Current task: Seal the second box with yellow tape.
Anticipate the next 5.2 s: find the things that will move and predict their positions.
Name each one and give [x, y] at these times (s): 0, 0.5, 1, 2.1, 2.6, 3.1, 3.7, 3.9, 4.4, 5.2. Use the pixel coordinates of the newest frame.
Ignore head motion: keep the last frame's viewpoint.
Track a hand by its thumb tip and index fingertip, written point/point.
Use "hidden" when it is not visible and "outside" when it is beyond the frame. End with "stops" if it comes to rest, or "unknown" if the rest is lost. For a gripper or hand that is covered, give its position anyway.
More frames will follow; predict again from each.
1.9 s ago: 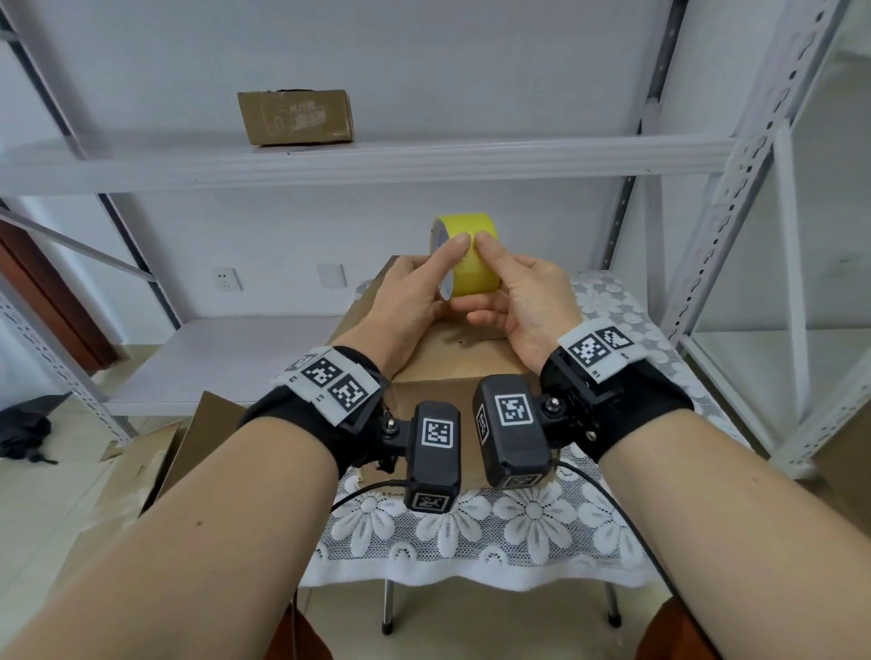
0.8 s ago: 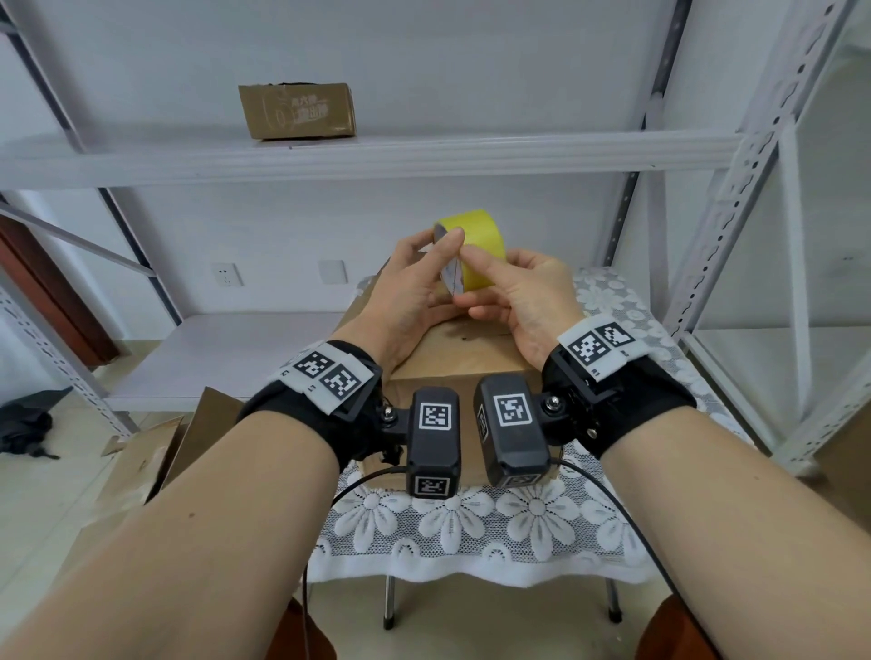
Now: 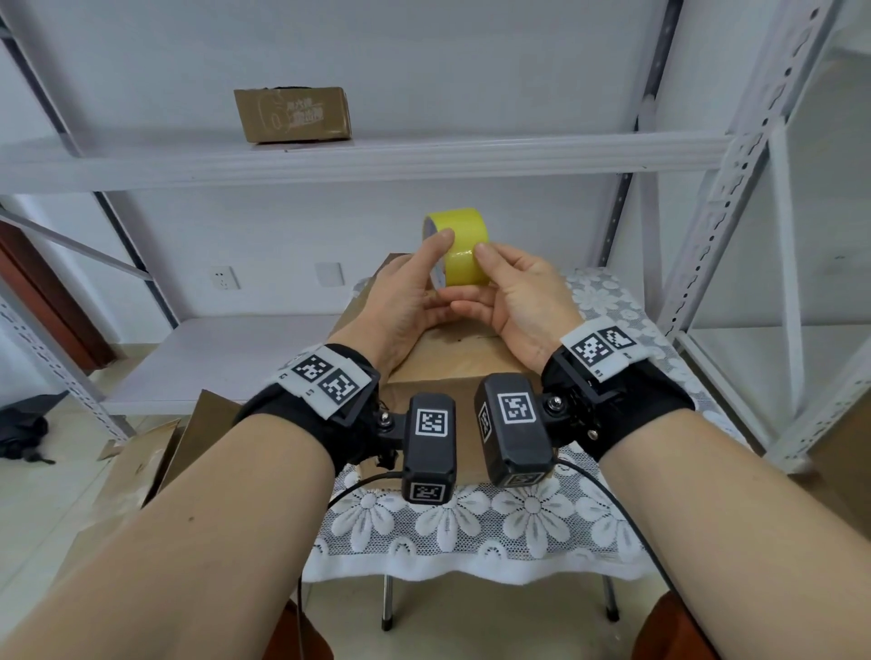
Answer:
left hand: [452, 238]/[465, 257] [440, 230]/[462, 263] [450, 234]/[447, 250] [456, 232]/[443, 254] [466, 245]/[442, 243] [436, 231]/[458, 254] [434, 228]/[457, 253] [425, 224]/[445, 248] [459, 249]/[456, 254] [445, 240]/[432, 239]
right hand: [475, 245]/[462, 248] [450, 280]/[452, 264] [468, 245]/[463, 257] [459, 247]/[463, 262] [479, 239]/[477, 256] [474, 246]/[471, 252] [450, 271]/[460, 264] [450, 276]/[458, 264] [472, 246]/[471, 259] [479, 254]/[471, 253]

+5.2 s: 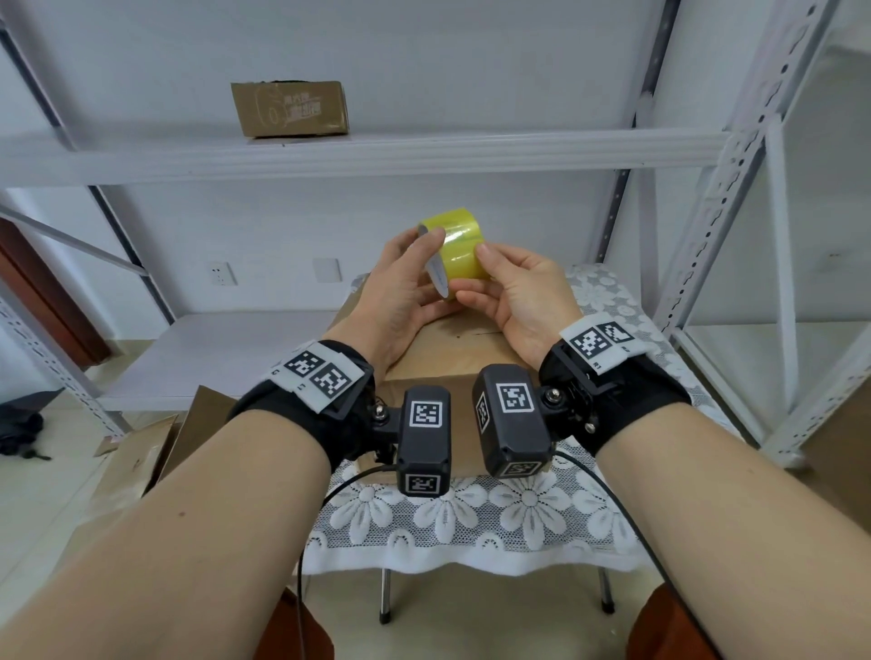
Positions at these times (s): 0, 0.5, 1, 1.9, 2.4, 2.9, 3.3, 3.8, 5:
left hand: [444, 235]/[430, 234] [432, 224]/[435, 242] [444, 230]/[435, 240] [451, 239]/[439, 238] [448, 236]/[439, 238] [444, 232]/[441, 240] [443, 228]/[437, 246] [434, 214]/[440, 244] [434, 238]/[426, 244]
right hand: [478, 248]/[469, 247] [473, 240]/[464, 249] [445, 261]/[458, 261] [446, 258]/[458, 263] [471, 244]/[460, 255] [484, 238]/[466, 250] [463, 260]/[463, 252] [449, 254]/[450, 266] [449, 254]/[461, 265]

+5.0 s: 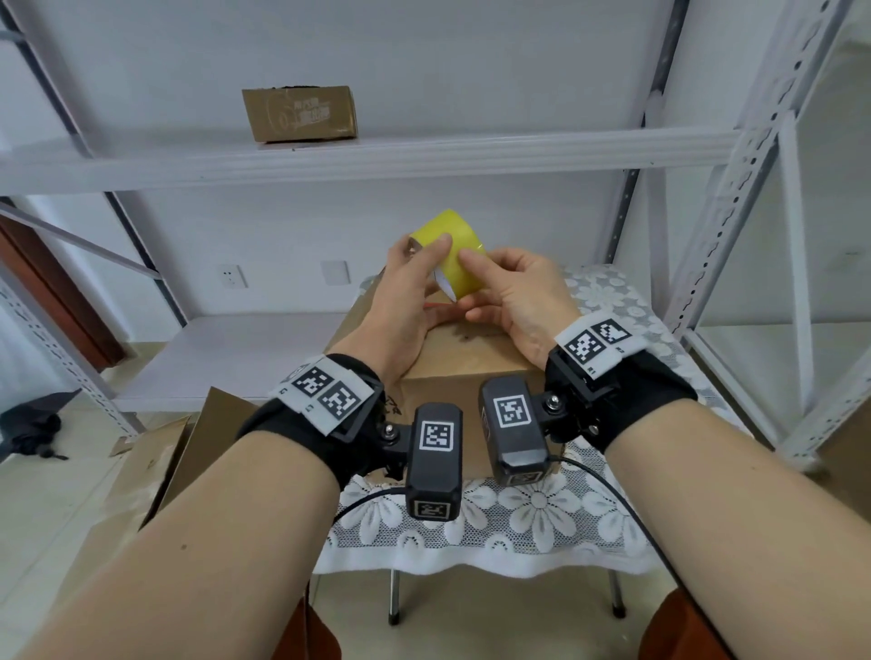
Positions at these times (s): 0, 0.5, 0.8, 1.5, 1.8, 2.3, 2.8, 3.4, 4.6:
left hand: [442, 240]/[434, 246] [444, 240]/[434, 236] [438, 232]/[433, 229] [448, 229]/[443, 253] [443, 225]/[446, 254] [441, 229]/[450, 247] [429, 222]/[453, 248] [440, 231]/[466, 258] [444, 238]/[441, 237]
right hand: [458, 256]/[469, 267] [459, 256]/[474, 266] [459, 258]/[466, 262] [474, 244]/[472, 254] [459, 258]/[463, 259] [447, 282]/[455, 274] [457, 259]/[456, 261] [470, 249]/[479, 262] [477, 284]/[465, 267]

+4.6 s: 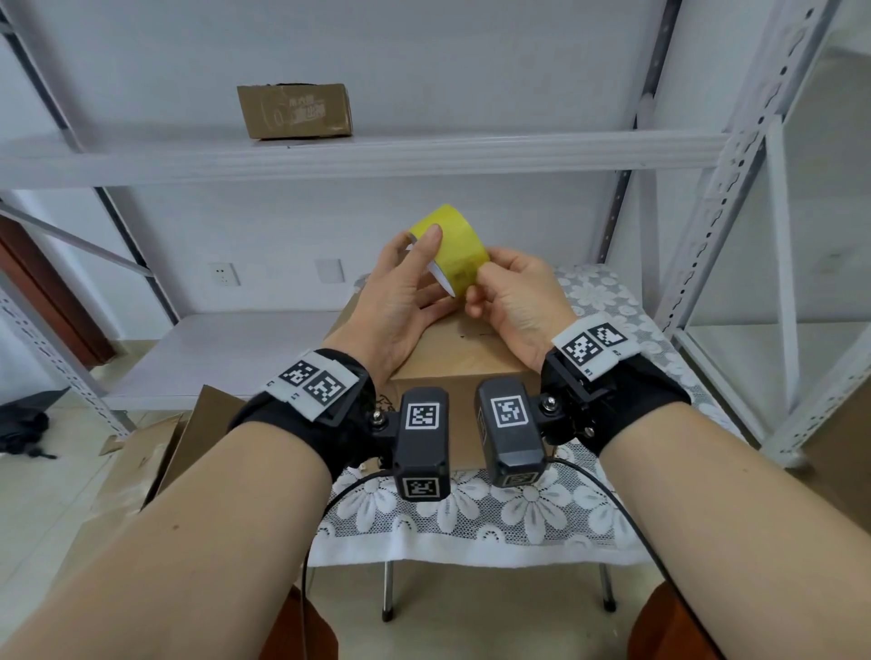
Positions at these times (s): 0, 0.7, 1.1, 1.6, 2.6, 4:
left hand: [439, 235]/[436, 235] [446, 232]/[450, 248] [432, 231]/[453, 253] stops
right hand: [471, 281]/[459, 264] [473, 262]/[468, 253] [455, 274]/[461, 255] [442, 281]/[443, 263] [467, 253]/[456, 255] [470, 266]/[458, 265]

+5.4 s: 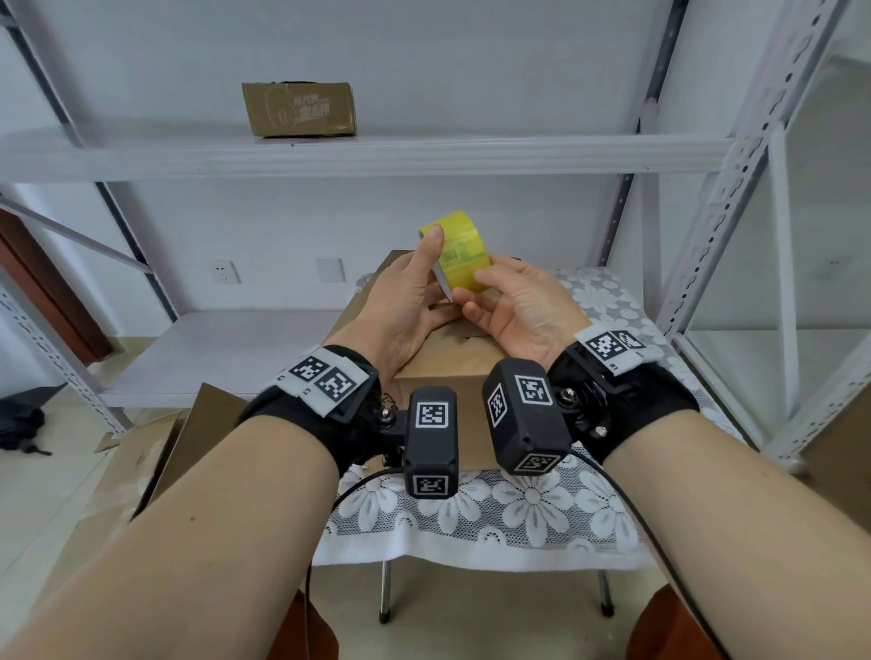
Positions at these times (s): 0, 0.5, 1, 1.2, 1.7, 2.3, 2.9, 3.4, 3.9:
left hand: [438, 228]/[459, 251] [439, 229]/[459, 249] [443, 232]/[460, 251] [444, 233]/[461, 252] [438, 232]/[460, 252] [431, 230]/[456, 252] [496, 297]/[473, 251] [491, 305]/[437, 250] [486, 312]/[448, 254]
right hand: [469, 274]/[461, 259] [467, 279]/[462, 261] [463, 286]/[462, 270] [464, 292]/[461, 271] [475, 254]/[473, 262] [483, 248]/[485, 253] [500, 263]/[496, 248] [495, 268]/[498, 263] [500, 260]/[498, 259]

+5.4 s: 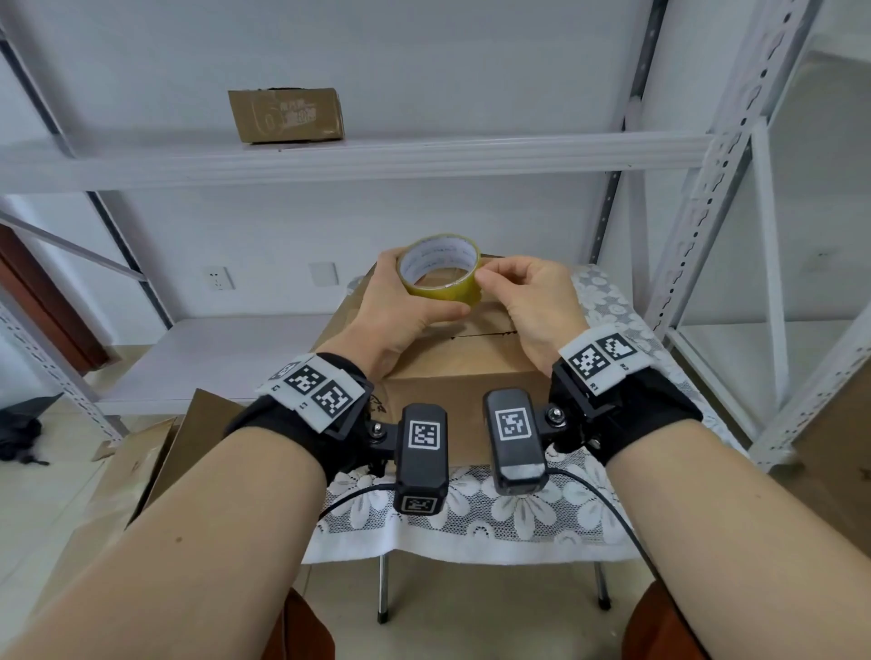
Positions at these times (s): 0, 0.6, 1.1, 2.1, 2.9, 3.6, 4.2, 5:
yellow tape roll: [441, 269] [438, 270] [439, 270] [439, 268] [445, 273] [441, 276] [440, 261] [452, 293]
left hand: [471, 316]/[422, 258] [467, 314]/[423, 260] [468, 315]/[422, 259] [471, 303]/[422, 257] [474, 308]/[428, 260] [470, 282]/[442, 267] [436, 245]/[440, 265] [429, 283]/[415, 253]
right hand: [476, 275]/[476, 276] [479, 275]/[475, 275] [472, 274]/[478, 269] [472, 265]/[478, 257] [486, 269]/[482, 276] [486, 274]/[497, 274] [490, 267]/[504, 267] [474, 279]/[491, 267]

